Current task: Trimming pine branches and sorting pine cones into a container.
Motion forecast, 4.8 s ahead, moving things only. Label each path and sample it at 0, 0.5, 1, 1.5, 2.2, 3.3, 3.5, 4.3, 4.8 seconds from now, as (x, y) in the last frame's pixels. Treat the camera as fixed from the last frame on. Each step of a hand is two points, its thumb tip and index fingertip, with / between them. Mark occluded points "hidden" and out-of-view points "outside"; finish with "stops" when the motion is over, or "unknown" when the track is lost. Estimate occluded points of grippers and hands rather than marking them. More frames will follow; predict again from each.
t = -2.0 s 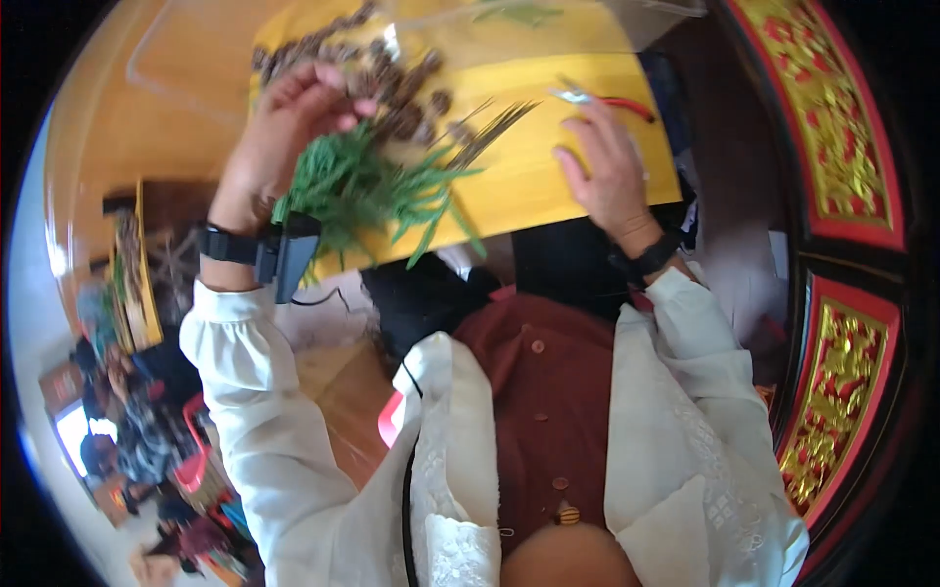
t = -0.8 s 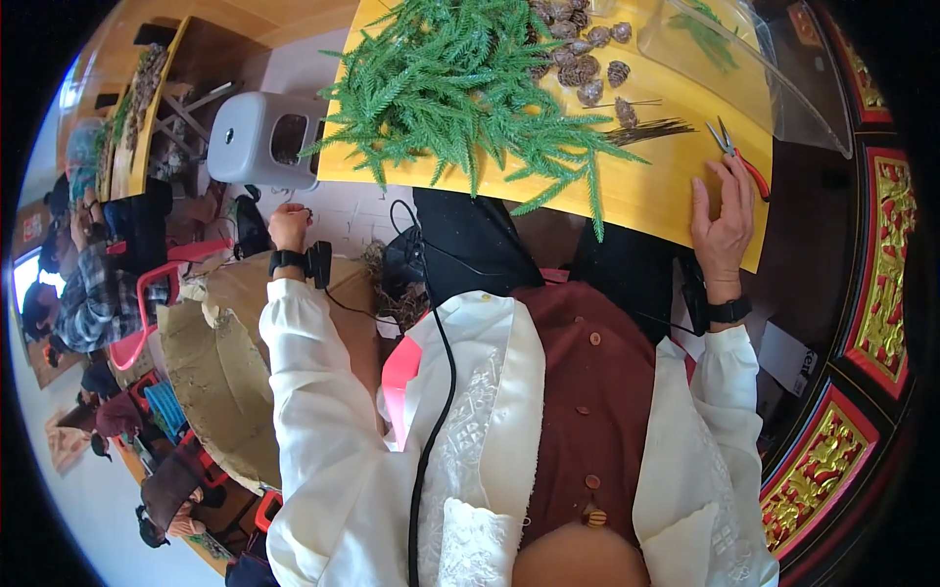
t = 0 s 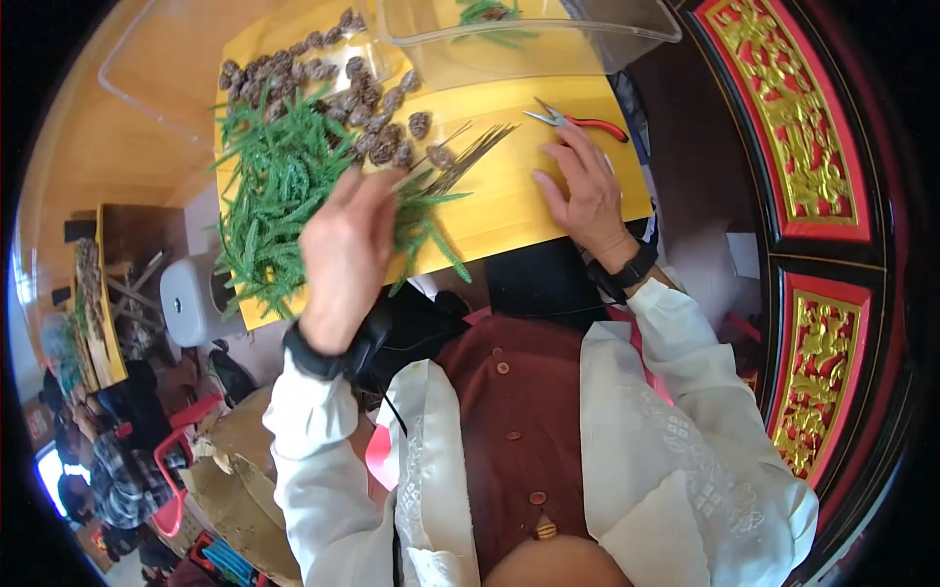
small brown pine cone: (441, 156) (424, 144) (408, 245) (345, 248) (371, 243) (374, 243) (371, 245) (366, 246) (375, 248)
left hand: (386, 200)/(394, 184) (421, 164)/(421, 144) (424, 262)/(404, 224) (351, 259)/(338, 224) (373, 254)/(361, 223) (378, 254)/(364, 216) (378, 259)/(361, 225) (374, 259)/(355, 232) (374, 258)/(370, 225)
right hand: (548, 173)/(553, 146) (523, 177)/(520, 153) (485, 164)/(490, 162) (490, 153)/(493, 152) (483, 151)/(485, 154) (432, 246)/(434, 236) (428, 254)/(429, 247) (419, 247)/(422, 238) (414, 252)/(413, 244)

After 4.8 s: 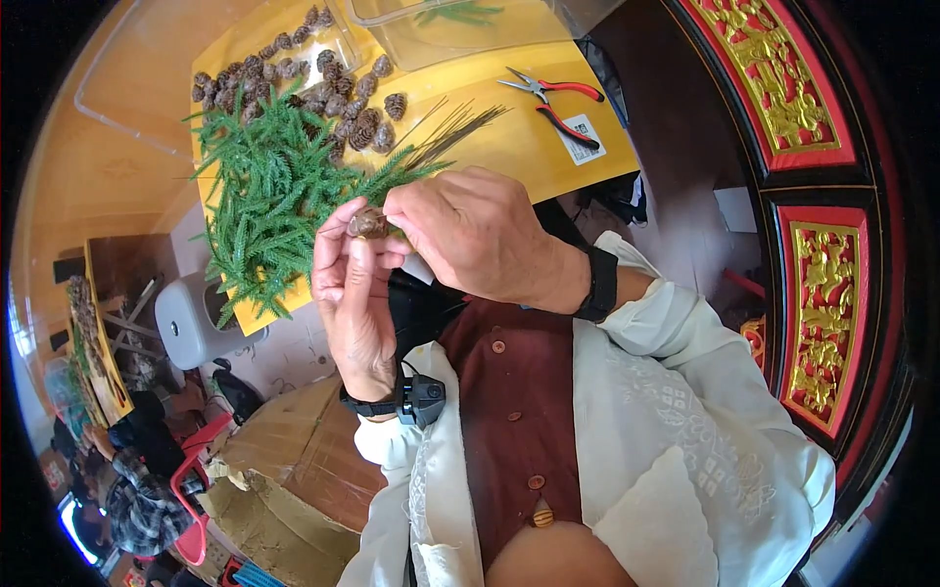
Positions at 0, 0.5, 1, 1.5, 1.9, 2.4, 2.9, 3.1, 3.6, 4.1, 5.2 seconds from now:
small brown pine cone: (367, 225) (369, 233) (373, 232) (372, 234) (381, 234) (396, 246) (396, 262) (397, 256) (407, 265) (400, 245) (409, 259)
thin brown wire: (383, 216) hidden hidden hidden hidden (409, 231) (401, 238) (399, 225) (377, 232) hidden hidden
left hand: (367, 234)/(359, 203) (340, 241)/(357, 209) (349, 236)/(365, 204) (348, 238)/(364, 203) (353, 236)/(370, 202) (360, 247)/(382, 222) (359, 256)/(387, 245) (373, 248)/(378, 215) (397, 250)/(375, 209) (387, 234)/(405, 232) (399, 249)/(416, 245)
right hand: (407, 222)/(405, 212) (401, 215)/(398, 207) (400, 216)/(400, 213) (401, 220)/(403, 214) (412, 216)/(413, 213) (422, 215)/(421, 211) (449, 205)/(442, 180) (435, 215)/(422, 206) (393, 242)/(395, 244) (404, 219)/(406, 226) (428, 247)/(418, 240)

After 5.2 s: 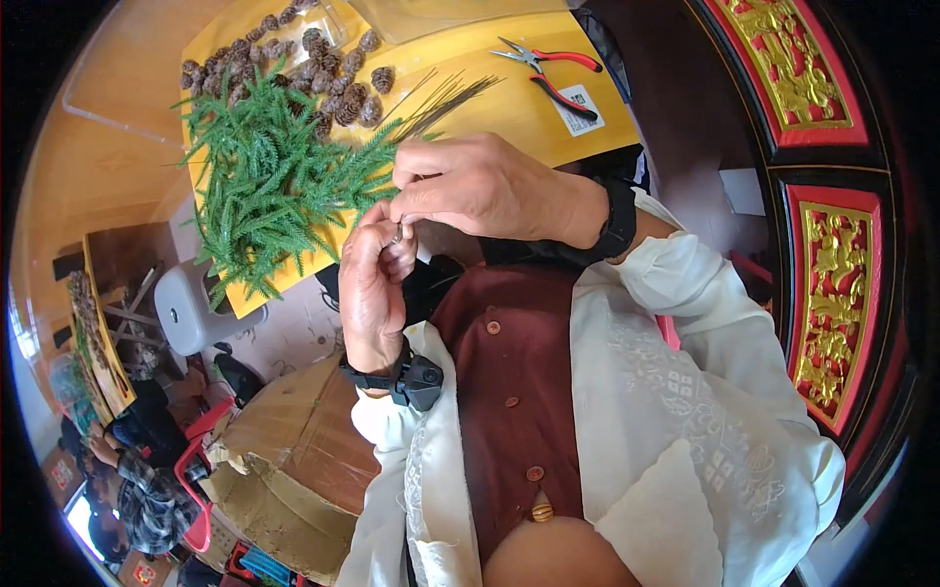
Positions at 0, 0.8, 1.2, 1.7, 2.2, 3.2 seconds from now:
small brown pine cone: (397, 235) (393, 210) (401, 224) (405, 205) (405, 204) (448, 202)
left hand: (386, 225)/(404, 220) (403, 211)/(393, 197) (389, 218)/(414, 212) (417, 207)/(403, 199) (419, 201)/(416, 203) (198, 152)/(192, 153)
right hand: (414, 221)/(403, 214) (421, 188)/(417, 171) (424, 206)/(402, 196) (425, 184)/(428, 173) (415, 183)/(406, 188) (458, 172)/(447, 181)

